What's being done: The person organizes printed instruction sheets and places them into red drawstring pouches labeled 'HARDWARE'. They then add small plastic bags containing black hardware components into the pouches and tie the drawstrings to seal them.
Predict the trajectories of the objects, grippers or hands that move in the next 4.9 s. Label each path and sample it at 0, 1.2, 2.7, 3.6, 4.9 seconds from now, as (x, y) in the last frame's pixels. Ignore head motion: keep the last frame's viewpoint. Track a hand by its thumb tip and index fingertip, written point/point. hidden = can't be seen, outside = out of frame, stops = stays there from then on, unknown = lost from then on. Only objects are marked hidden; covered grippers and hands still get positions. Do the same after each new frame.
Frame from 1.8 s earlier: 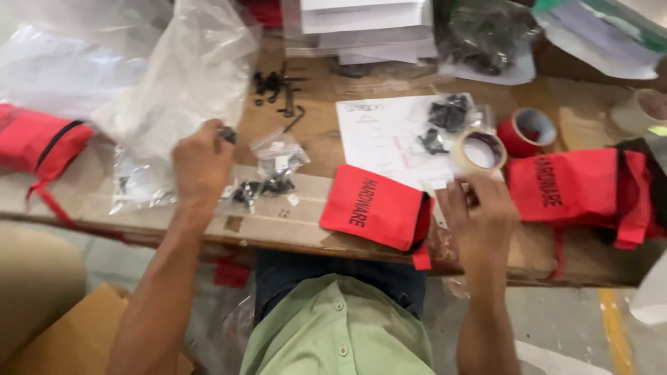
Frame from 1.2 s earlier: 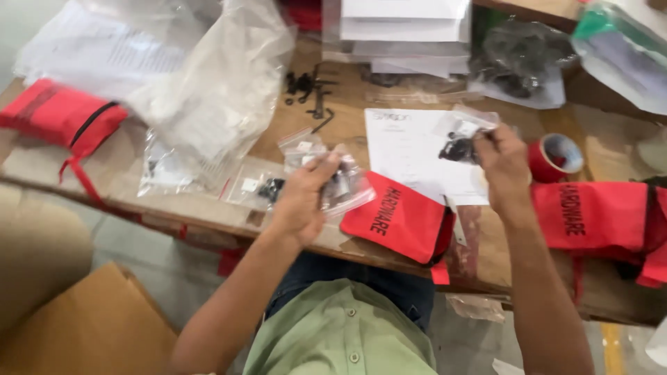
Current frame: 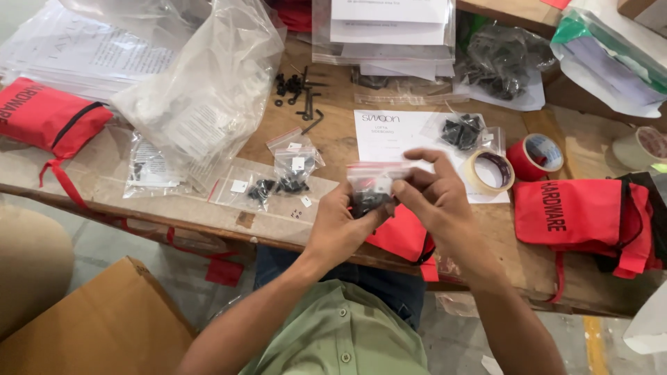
red HARDWARE pouch: (401, 234) (398, 201) (389, 183) (346, 189) (384, 169)
small zip bag of black hardware: (370, 194) (466, 234) (426, 191) hidden hidden
small zip bag of black hardware: (375, 190) (469, 231) (429, 189) hidden hidden
left hand: (390, 210)/(384, 191) (415, 218)/(407, 216) (412, 206)/(417, 198) (404, 197)/(417, 178) (410, 198)/(415, 165)
right hand: (397, 185)/(398, 161) (470, 227)/(462, 240) (413, 203)/(408, 213) (404, 197)/(394, 195) (412, 190)/(403, 173)

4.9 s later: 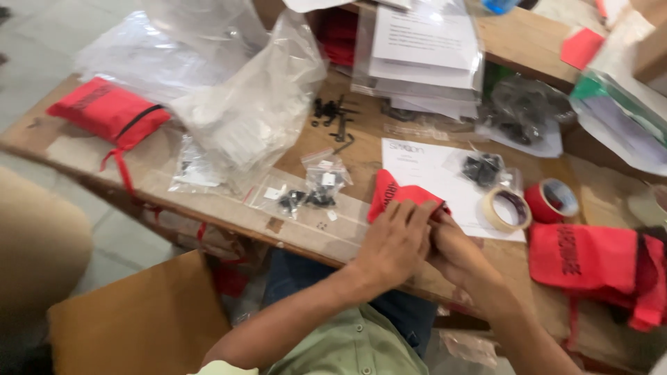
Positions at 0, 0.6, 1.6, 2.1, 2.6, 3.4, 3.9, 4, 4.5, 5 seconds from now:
red HARDWARE pouch: (404, 202) (403, 211) (387, 216) (398, 221) (405, 222) (409, 228) (405, 229) (409, 228) (397, 216) (395, 213)
left hand: (426, 232)/(433, 201) (406, 260)/(408, 234) (378, 280)/(380, 278) (391, 287)/(396, 270) (417, 231)/(425, 205) (403, 220)/(403, 198) (402, 219)/(402, 198) (403, 219)/(402, 198) (413, 250)/(417, 232) (407, 220)/(408, 213)
right hand: (424, 225)/(417, 209) (438, 220)/(430, 215) (418, 240)/(410, 237) (418, 255)/(408, 256) (414, 262)/(419, 263) (399, 270)/(417, 248) (492, 187)/(494, 177) (482, 201)/(484, 190) (438, 241)/(438, 220) (425, 270)/(416, 253)

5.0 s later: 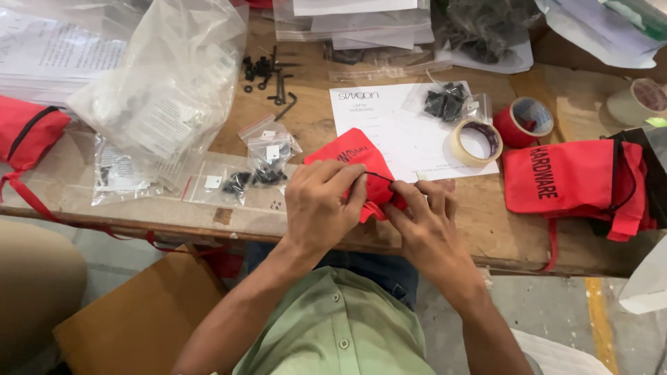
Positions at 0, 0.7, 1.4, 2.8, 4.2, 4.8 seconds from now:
red HARDWARE pouch: (354, 169) (352, 165) (341, 189) (342, 180) stops
clear packet with printed instructions and white parts: (122, 172) (122, 172) (122, 172) (38, 189) (370, 229) (362, 228)
large translucent plastic bag of packets: (169, 92) (169, 92) (169, 92) (169, 92) (165, 112) (166, 115)
left hand: (363, 177)/(362, 169) (361, 183)/(359, 173) (276, 214)/(272, 210) (7, 224)/(2, 231) (214, 77)/(204, 56) (186, 87)/(187, 71)
right hand: (398, 224)/(385, 208) (392, 225)/(385, 211) (385, 232)/(374, 222) (388, 241)/(391, 223) (367, 245)/(379, 225) (360, 247)/(369, 226)

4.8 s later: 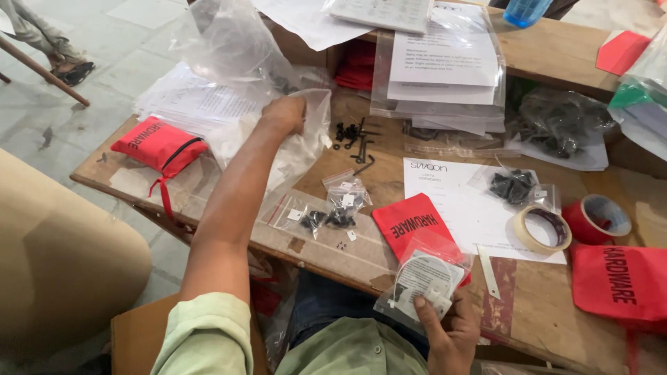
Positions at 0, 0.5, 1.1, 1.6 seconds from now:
clear packet with printed instructions and white parts: (424, 283) (427, 283) (444, 282) (506, 272)
clear packet with printed instruction sheet: hidden hidden (288, 61) (426, 234)
large translucent plastic bag of packets: (276, 146) (281, 141) (285, 136) (299, 123)
left hand: (297, 128)/(300, 116) (292, 84)/(292, 80) (264, 32)/(260, 19) (398, 204)/(413, 193)
right hand: (420, 301)/(433, 284) (422, 299)/(435, 282) (440, 293)/(454, 275) (511, 294)/(523, 271)

